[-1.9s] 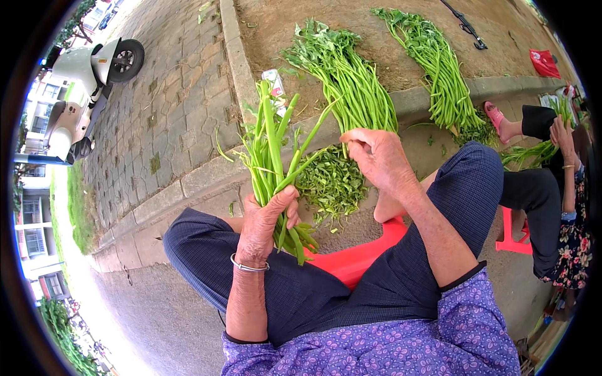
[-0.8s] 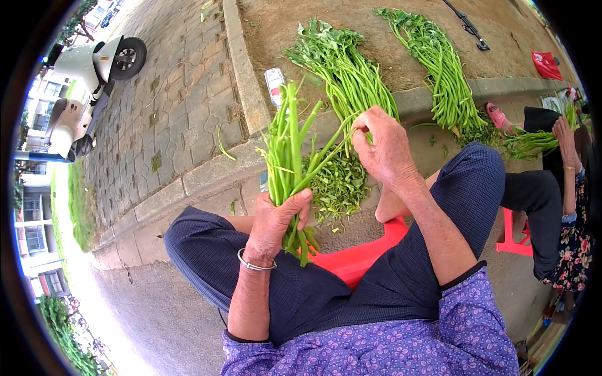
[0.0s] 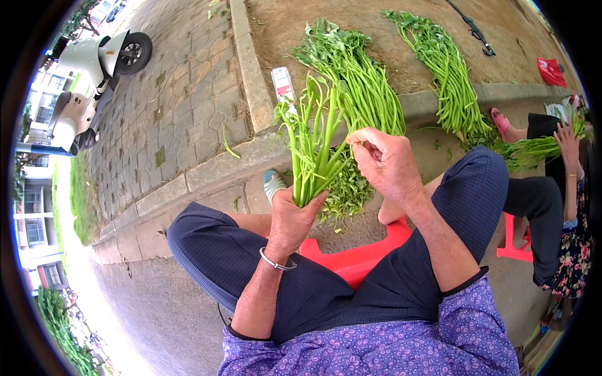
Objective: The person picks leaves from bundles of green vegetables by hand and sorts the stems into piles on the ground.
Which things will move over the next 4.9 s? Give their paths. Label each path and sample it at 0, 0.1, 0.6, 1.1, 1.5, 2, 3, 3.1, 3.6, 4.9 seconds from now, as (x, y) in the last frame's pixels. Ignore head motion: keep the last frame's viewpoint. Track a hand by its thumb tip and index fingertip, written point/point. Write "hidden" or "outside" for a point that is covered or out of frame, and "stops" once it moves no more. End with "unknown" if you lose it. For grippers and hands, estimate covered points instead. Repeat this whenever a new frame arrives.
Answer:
bunch of trimmed green vegetable stems: (309, 171) (316, 172) (330, 177) (333, 179) (331, 176) (317, 173) (309, 171) (309, 171) (308, 171) (322, 172)
left hand: (326, 194)/(324, 193) (327, 194)/(325, 195) (336, 201)/(329, 199) (337, 202)/(331, 199) (334, 200)/(329, 199) (330, 198)/(328, 198) (325, 197)/(323, 202) (325, 197)/(323, 201) (324, 197)/(322, 197) (328, 203)/(327, 198)
right hand: (358, 151)/(352, 145) (357, 145)/(352, 136) (362, 143)/(350, 134) (358, 156)/(362, 163) (355, 157)/(353, 161) (364, 150)/(364, 150) (366, 150)/(365, 145) (365, 150)/(365, 145) (367, 152)/(371, 151) (382, 127)/(382, 133)

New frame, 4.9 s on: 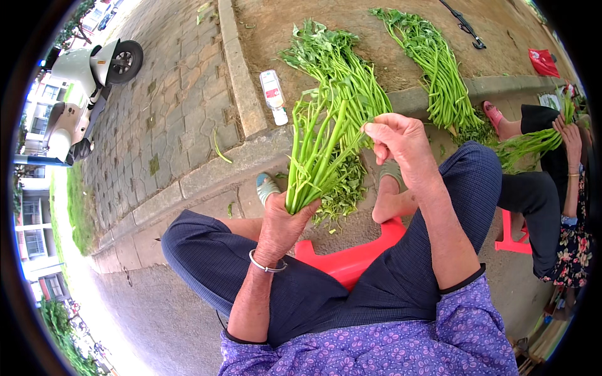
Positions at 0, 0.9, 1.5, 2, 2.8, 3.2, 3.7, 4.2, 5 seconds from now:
bunch of trimmed green vegetable stems: (309, 174) (316, 178) (333, 184) (333, 181) (350, 196) (351, 196) (346, 193) (338, 175) (300, 165)
left hand: (317, 205)/(316, 200) (313, 199)/(307, 194) (317, 206)/(313, 196) (316, 200)/(314, 200) (333, 209)/(330, 198) (334, 210)/(331, 199) (327, 207)/(324, 199) (331, 200)/(324, 198) (315, 190)/(315, 189)
right hand: (366, 127)/(367, 133) (393, 137)/(396, 155) (384, 143)/(378, 147) (381, 150)/(380, 160) (376, 127)/(369, 119) (373, 140)/(372, 124) (382, 142)/(388, 139) (383, 121)/(379, 119) (380, 124)/(370, 119)

